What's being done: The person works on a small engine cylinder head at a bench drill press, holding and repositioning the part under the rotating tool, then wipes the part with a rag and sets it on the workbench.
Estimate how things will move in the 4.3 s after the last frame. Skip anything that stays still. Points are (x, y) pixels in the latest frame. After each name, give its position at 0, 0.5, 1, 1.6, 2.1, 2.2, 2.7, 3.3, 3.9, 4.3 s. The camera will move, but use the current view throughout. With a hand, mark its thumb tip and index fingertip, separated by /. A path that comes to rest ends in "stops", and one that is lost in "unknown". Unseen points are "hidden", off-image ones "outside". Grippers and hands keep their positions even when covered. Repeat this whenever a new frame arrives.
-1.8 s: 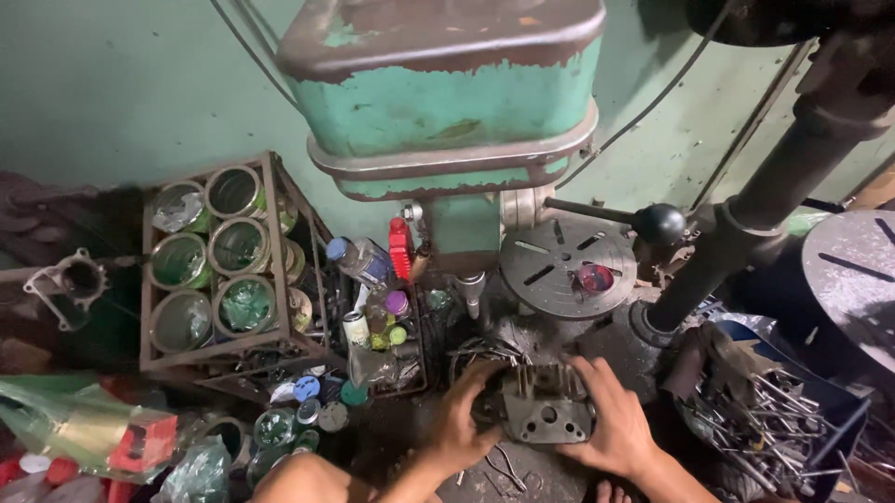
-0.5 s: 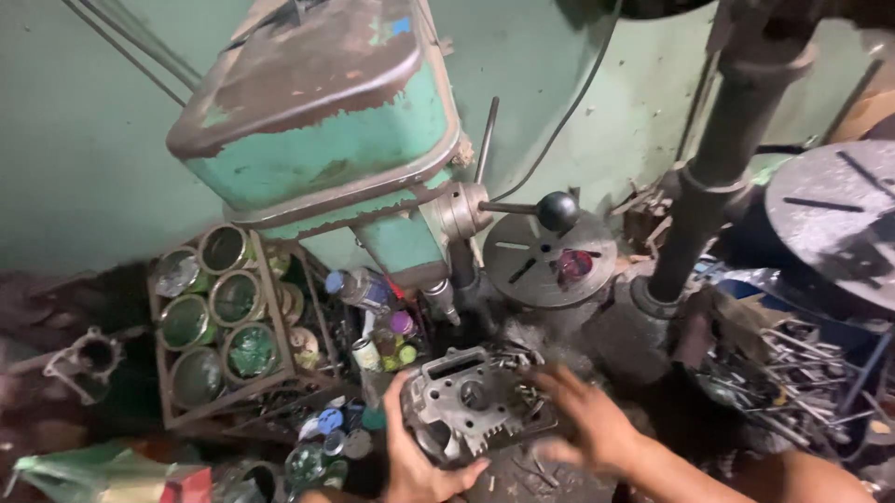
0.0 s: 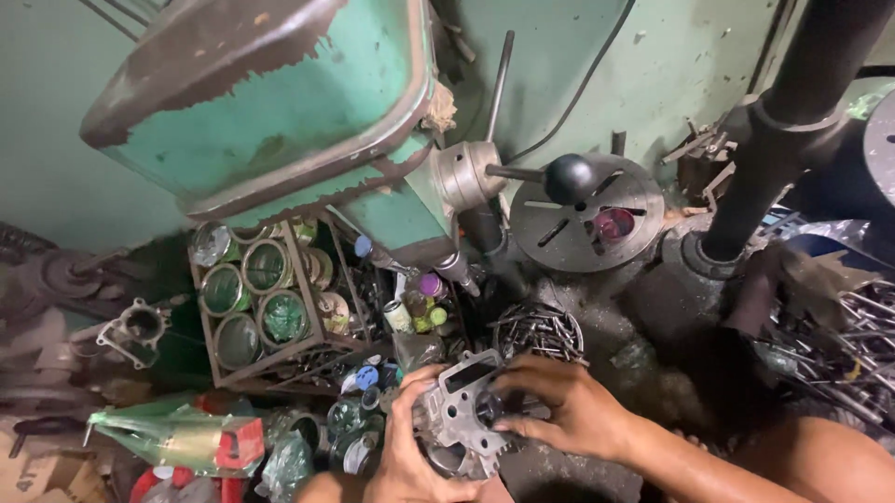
small engine cylinder head: (459, 416) (464, 419) (456, 420) (482, 401) (521, 421) (527, 424) (556, 439) stops
small dark metal cutter bit: (488, 407) (489, 409) (492, 412) (549, 360) (556, 326) (557, 324) (547, 308) (509, 286) (494, 288) (495, 284)
left hand: (480, 472)/(427, 379) (480, 472)/(427, 376) (470, 480)/(415, 375) (491, 450)/(450, 359) (584, 420)/(576, 409) (588, 424)/(582, 412) (455, 290)/(422, 279) (408, 320)/(396, 295) (397, 328)/(390, 294) (399, 324)/(391, 296)
right hand: (503, 433)/(498, 389) (506, 429)/(501, 400) (517, 431)/(505, 397) (530, 388)/(522, 359) (545, 342)/(544, 317) (542, 333)/(544, 319) (532, 315)/(537, 299) (502, 292)/(509, 279) (483, 291)/(490, 280) (477, 289)/(486, 279)

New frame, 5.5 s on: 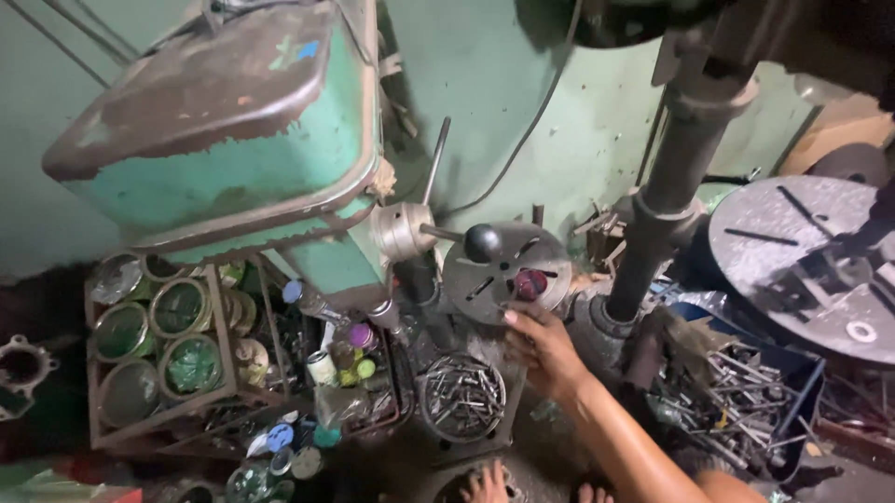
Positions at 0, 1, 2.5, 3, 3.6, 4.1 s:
small engine cylinder head: (478, 490) (435, 418) (450, 407) (444, 413) (439, 396) (454, 404)
left hand: (504, 473)/(495, 449) (401, 392)/(444, 379) (408, 407)/(445, 388) (401, 406)/(453, 386) (419, 390)/(412, 378) (407, 374)/(424, 365)
right hand: (510, 318)/(502, 309) (502, 404)/(504, 368) (463, 423)/(459, 391) (461, 419)/(465, 391) (452, 415)/(470, 391) (483, 392)/(469, 401)

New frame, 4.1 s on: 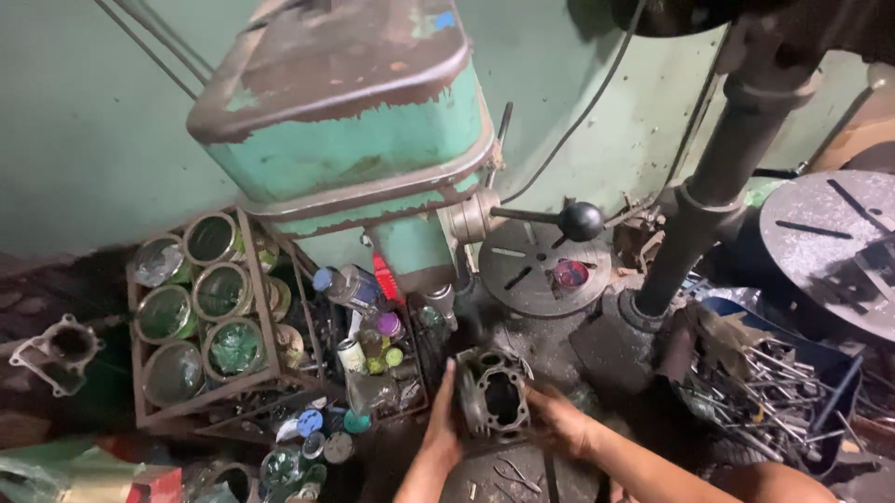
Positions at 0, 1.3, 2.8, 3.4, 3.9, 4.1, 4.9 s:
small engine cylinder head: (492, 394) (458, 356) (456, 355) (456, 357) (452, 346) (448, 351) (458, 348)
long steel combination wrench: (582, 399) (582, 399) (582, 326) (513, 325) (390, 380) (395, 369) (371, 400)
left hand: (447, 362)/(460, 355) (425, 321)/(453, 321) (420, 322)/(447, 317) (421, 323)/(445, 320) (434, 321)/(457, 319) (437, 324)/(459, 321) (416, 328)/(436, 317)
right hand: (520, 383)/(503, 392) (483, 335)/(476, 344) (584, 304)/(558, 314) (525, 301)/(504, 312) (377, 390)/(383, 369) (370, 388)/(382, 365) (326, 426)/(347, 414)

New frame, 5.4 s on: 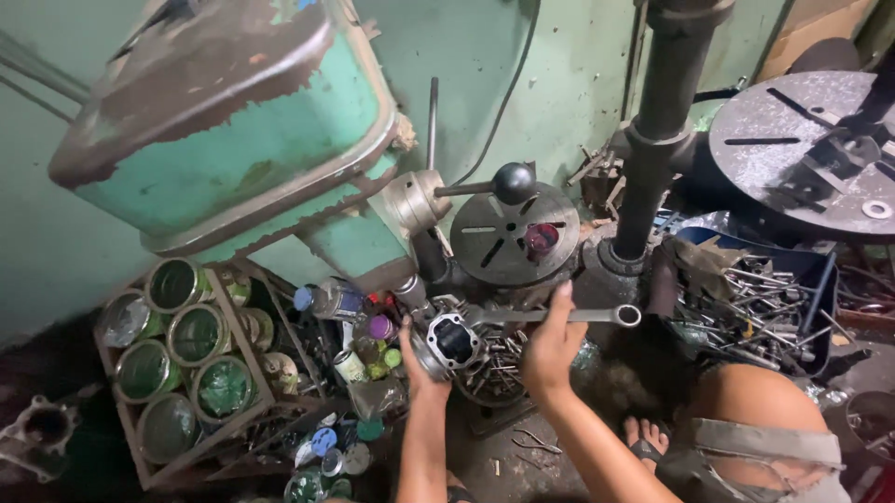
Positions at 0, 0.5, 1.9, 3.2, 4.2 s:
long steel combination wrench: (552, 316) (566, 312) (521, 365) (500, 327) (509, 308)
right hand: (567, 285)/(534, 305) (580, 287)/(551, 302) (514, 328)/(490, 321) (501, 285)/(475, 299) (515, 290)/(498, 294)

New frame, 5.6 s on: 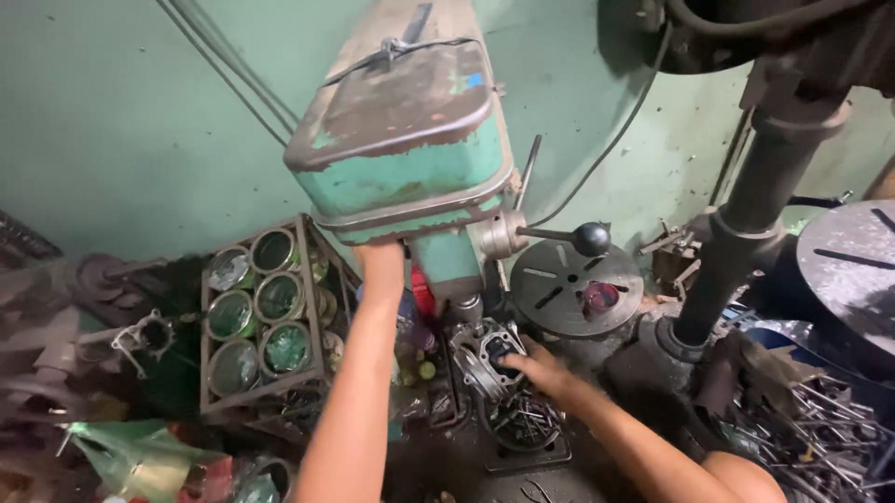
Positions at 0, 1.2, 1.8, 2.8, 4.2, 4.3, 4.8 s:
left hand: (382, 209)/(369, 194) (488, 316)/(485, 315) (487, 316)/(479, 312) (487, 318)/(476, 313) (485, 317)/(473, 310) (485, 317)/(481, 316) (487, 316)/(472, 308)

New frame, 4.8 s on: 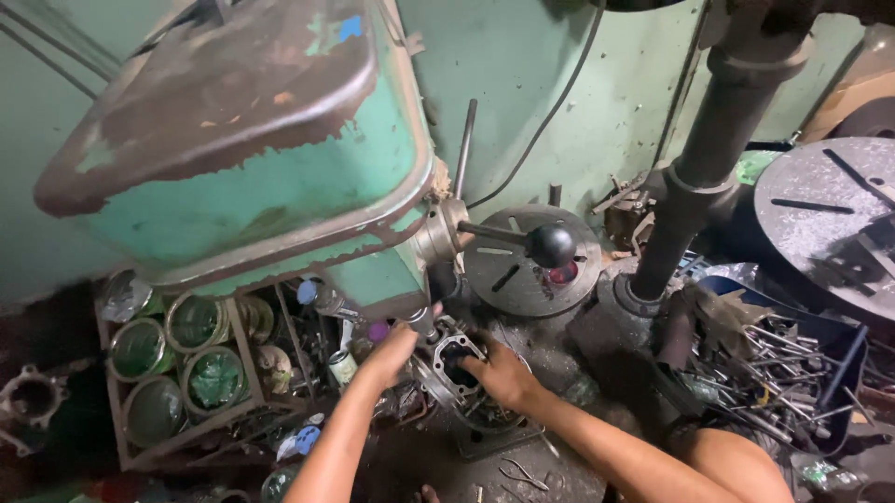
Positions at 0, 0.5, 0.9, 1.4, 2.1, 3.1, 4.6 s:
left hand: (436, 311)/(421, 300) (421, 305)/(428, 300) (436, 310)/(425, 308) (430, 308)/(425, 303) (426, 309)/(430, 306) (414, 319)/(422, 314) (422, 308)/(423, 303)

